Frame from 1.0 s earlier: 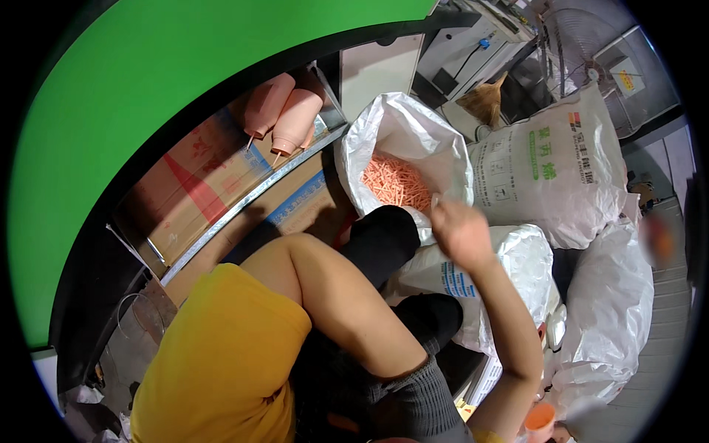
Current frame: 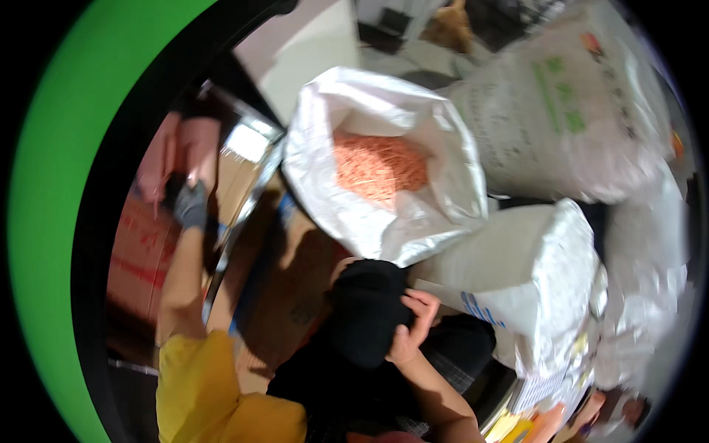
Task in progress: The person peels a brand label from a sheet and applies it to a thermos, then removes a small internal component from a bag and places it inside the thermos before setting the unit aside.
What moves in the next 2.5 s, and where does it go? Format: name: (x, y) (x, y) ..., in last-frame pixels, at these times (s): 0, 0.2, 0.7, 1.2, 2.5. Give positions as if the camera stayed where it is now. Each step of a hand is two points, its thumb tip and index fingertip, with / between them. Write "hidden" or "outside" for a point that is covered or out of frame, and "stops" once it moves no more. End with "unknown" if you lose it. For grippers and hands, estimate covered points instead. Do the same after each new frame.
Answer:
pink plastic thermos body with handle: (199, 151) (235, 179) outside (467, 427) (446, 430)
left hand: (200, 179)/(191, 186) (222, 196)/(204, 175) (410, 397)/(428, 376) (437, 405)/(451, 394) (415, 417)/(443, 398)
right hand: (396, 325)/(404, 298) (377, 310)/(401, 283) (429, 405)/(387, 397) (422, 390)/(464, 367) (571, 267)/(575, 269)

